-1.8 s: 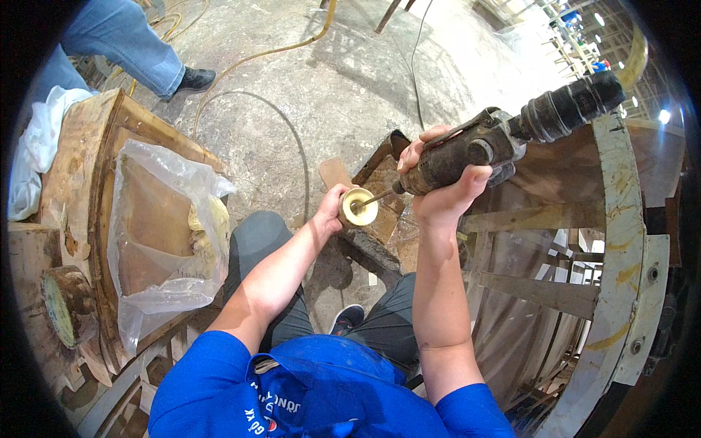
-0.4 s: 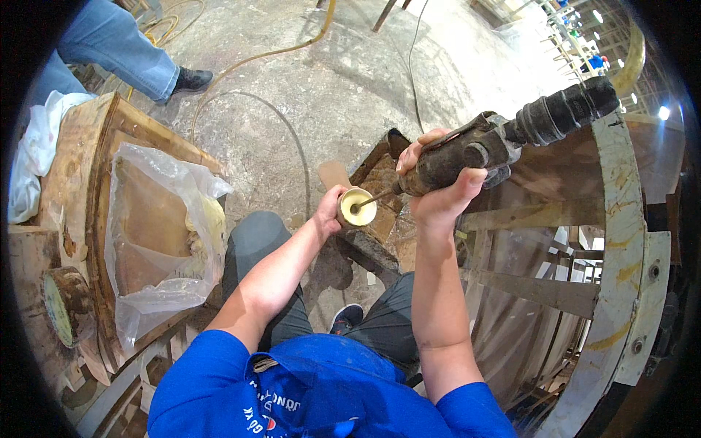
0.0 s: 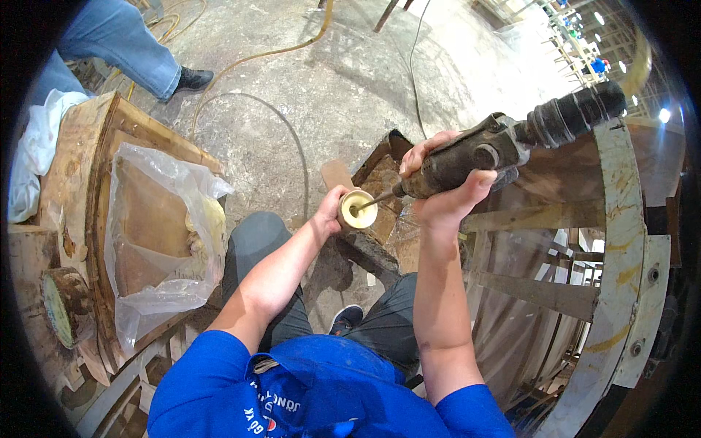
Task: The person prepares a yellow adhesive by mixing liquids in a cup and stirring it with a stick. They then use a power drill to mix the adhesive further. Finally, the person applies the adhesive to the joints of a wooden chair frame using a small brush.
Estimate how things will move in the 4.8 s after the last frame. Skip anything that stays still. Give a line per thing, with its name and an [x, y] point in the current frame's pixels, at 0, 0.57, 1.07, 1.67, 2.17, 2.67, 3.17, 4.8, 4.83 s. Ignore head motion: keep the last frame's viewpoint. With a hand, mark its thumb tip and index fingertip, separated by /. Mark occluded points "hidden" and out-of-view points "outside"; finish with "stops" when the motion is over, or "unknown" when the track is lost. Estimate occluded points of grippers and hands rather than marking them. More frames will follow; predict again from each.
pneumatic drill with mixing bit: [469, 159] [463, 155] [464, 154] [462, 155] [459, 157] [466, 162] [467, 162] [447, 147] [447, 147]
right hand: [492, 177]/[433, 142] [490, 173]/[429, 131] [493, 173]/[423, 136] [489, 176]/[425, 138] [484, 176]/[424, 138] [494, 184]/[432, 145] [491, 181]/[433, 145] [465, 166]/[405, 126] [465, 166]/[405, 127]

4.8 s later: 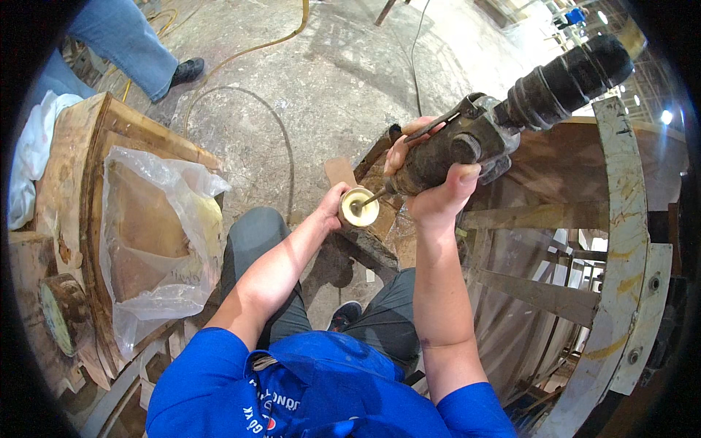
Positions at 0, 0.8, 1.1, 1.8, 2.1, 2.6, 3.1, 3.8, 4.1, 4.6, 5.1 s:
cup of yellow adhesive with cardboard tab: [358, 208] [359, 210] [358, 208] [356, 204] [355, 203] [354, 200] [354, 198] [351, 197] [322, 175] [339, 241] [352, 325]
pneumatic drill with mixing bit: [455, 151] [462, 155] [463, 155] [467, 154] [470, 154] [491, 169] [508, 187] [523, 206] [470, 146] [357, 167] [376, 171]
left hand: [352, 189]/[367, 191] [354, 189]/[368, 190] [353, 188]/[368, 191] [348, 185]/[364, 186] [348, 184]/[365, 187] [345, 182]/[364, 185] [344, 175]/[363, 180] [340, 179]/[354, 179] [301, 164]/[304, 153] [317, 216]/[333, 201] [343, 283]/[363, 278]
right hand: [473, 173]/[410, 128] [483, 178]/[422, 125] [481, 176]/[423, 123] [489, 180]/[429, 119] [493, 181]/[432, 114] [516, 198]/[458, 120] [541, 245]/[490, 133] [547, 264]/[510, 139] [431, 157]/[438, 135] [351, 182]/[357, 163] [350, 260]/[351, 249]

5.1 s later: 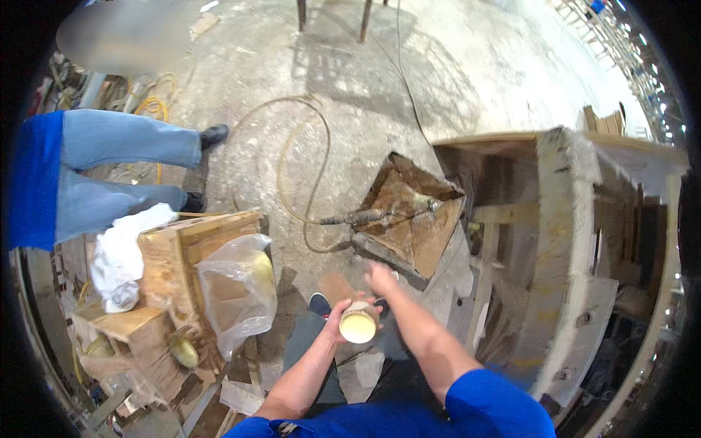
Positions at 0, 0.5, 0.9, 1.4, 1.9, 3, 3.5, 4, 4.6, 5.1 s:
cup of yellow adhesive with cardboard tab: [358, 324] [292, 360] [187, 170] [121, 100] [164, 18] outside outside hidden hidden hidden
left hand: [350, 299]/[365, 294] [268, 321]/[300, 305] [164, 133]/[190, 112] [108, 98]/[123, 76] [149, 24]/[162, 12] unknown
right hand: [365, 274]/[366, 264] [342, 312]/[348, 311] [373, 143]/[386, 145] [343, 36]/[355, 41] [261, 13]/[272, 14] outside outside outside outside outside

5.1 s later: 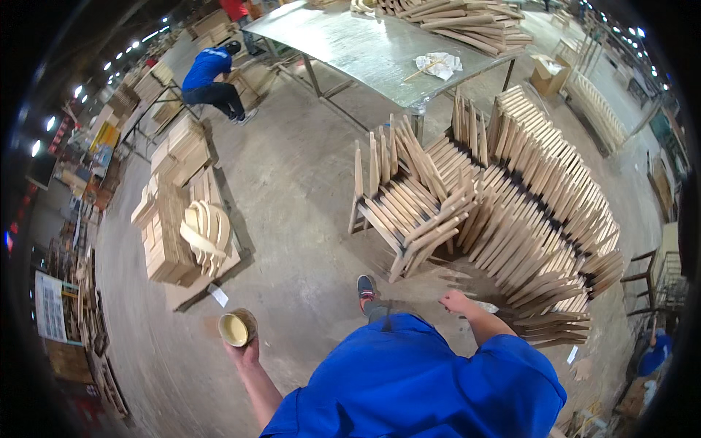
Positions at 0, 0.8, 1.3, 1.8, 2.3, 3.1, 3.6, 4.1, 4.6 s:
cup of yellow adhesive with cardboard tab: [235, 328] [225, 162] [308, 91] [378, 75] [413, 66] [464, 87] [447, 56] [406, 56] [390, 74]
thin wooden stirring stick: [416, 73] [416, 73] [416, 73] [416, 73] [442, 61] [429, 77] [413, 69] [390, 20] [385, 45]
left hand: [222, 325]/[230, 314] [216, 155]/[225, 153] [309, 79]/[313, 81] [383, 64]/[388, 69] [423, 57]/[425, 63] [467, 74]/[469, 84] [453, 46]/[459, 53] [414, 47]/[417, 57] [399, 62]/[408, 71]
right hand: [439, 298]/[443, 302] [348, 187]/[359, 187] [392, 104]/[397, 108] [432, 84]/[445, 82] [439, 73]/[446, 72] [421, 76]/[423, 81] [397, 73]/[403, 75] [395, 22]/[396, 27] [382, 47]/[384, 52]

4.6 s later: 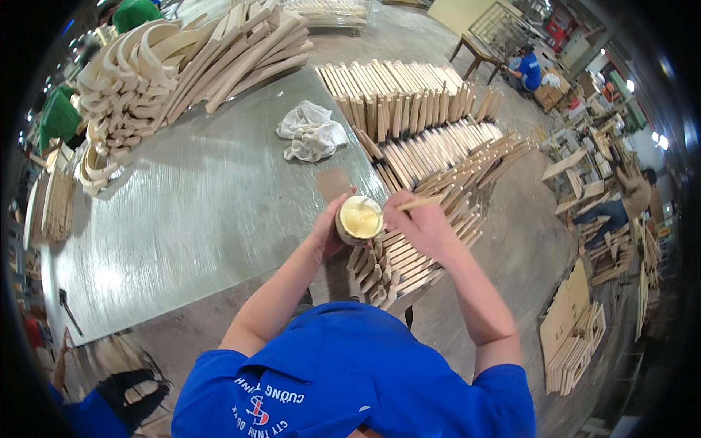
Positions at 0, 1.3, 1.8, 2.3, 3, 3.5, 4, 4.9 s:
cup of yellow adhesive with cardboard tab: [359, 219] [335, 183] [318, 175] [313, 162] [332, 153] stops
thin wooden stirring stick: [405, 206] [349, 174] [326, 132] [335, 136] [366, 166] [354, 184] stops
H-shaped wooden chair leg frame: hidden hidden hidden hidden hidden hidden [388, 290] [493, 317]
left hand: [350, 195]/[364, 191] [325, 163]/[343, 167] [317, 153]/[332, 151] [317, 145]/[335, 145] [327, 135]/[331, 142] [290, 156]/[279, 158] [262, 254]/[267, 247] [334, 333]/[338, 307]
right hand: [390, 211]/[389, 212] [338, 185]/[342, 184] [331, 141]/[332, 144] [345, 149]/[341, 143] [381, 174]/[379, 171] [348, 197]/[341, 196] [385, 297]/[392, 291] [559, 291]/[556, 291]

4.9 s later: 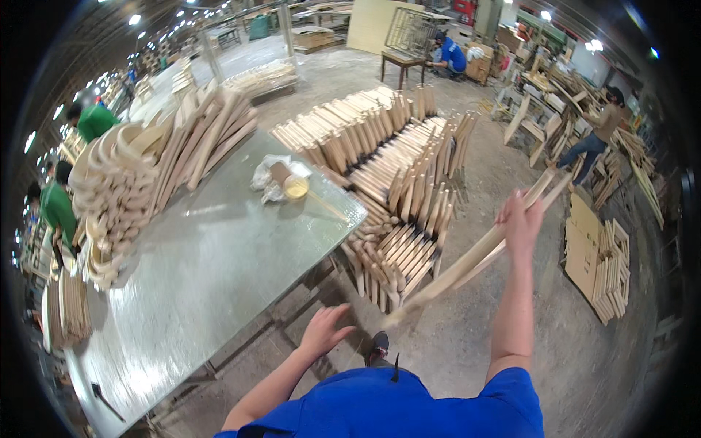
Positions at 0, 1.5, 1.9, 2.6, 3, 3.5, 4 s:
H-shaped wooden chair leg frame: [482, 252] [222, 275] [226, 275] [224, 266] [228, 269] [199, 258] [199, 258]
U-shaped wooden chair leg frame: hidden [181, 119] [182, 121] [186, 69] [158, 52] [67, 123] [55, 246]
left hand: [351, 331]/[347, 305] [192, 335]/[175, 326] [195, 337]/[180, 332] [192, 334]/[179, 333] [194, 336]/[181, 333] [160, 256]/[133, 249] [137, 353]/[131, 344]
right hand: [517, 191]/[517, 194] [185, 132]/[189, 135] [180, 129]/[190, 131] [186, 90]/[185, 92] [158, 68]/[163, 64] [61, 114]/[63, 97] unknown

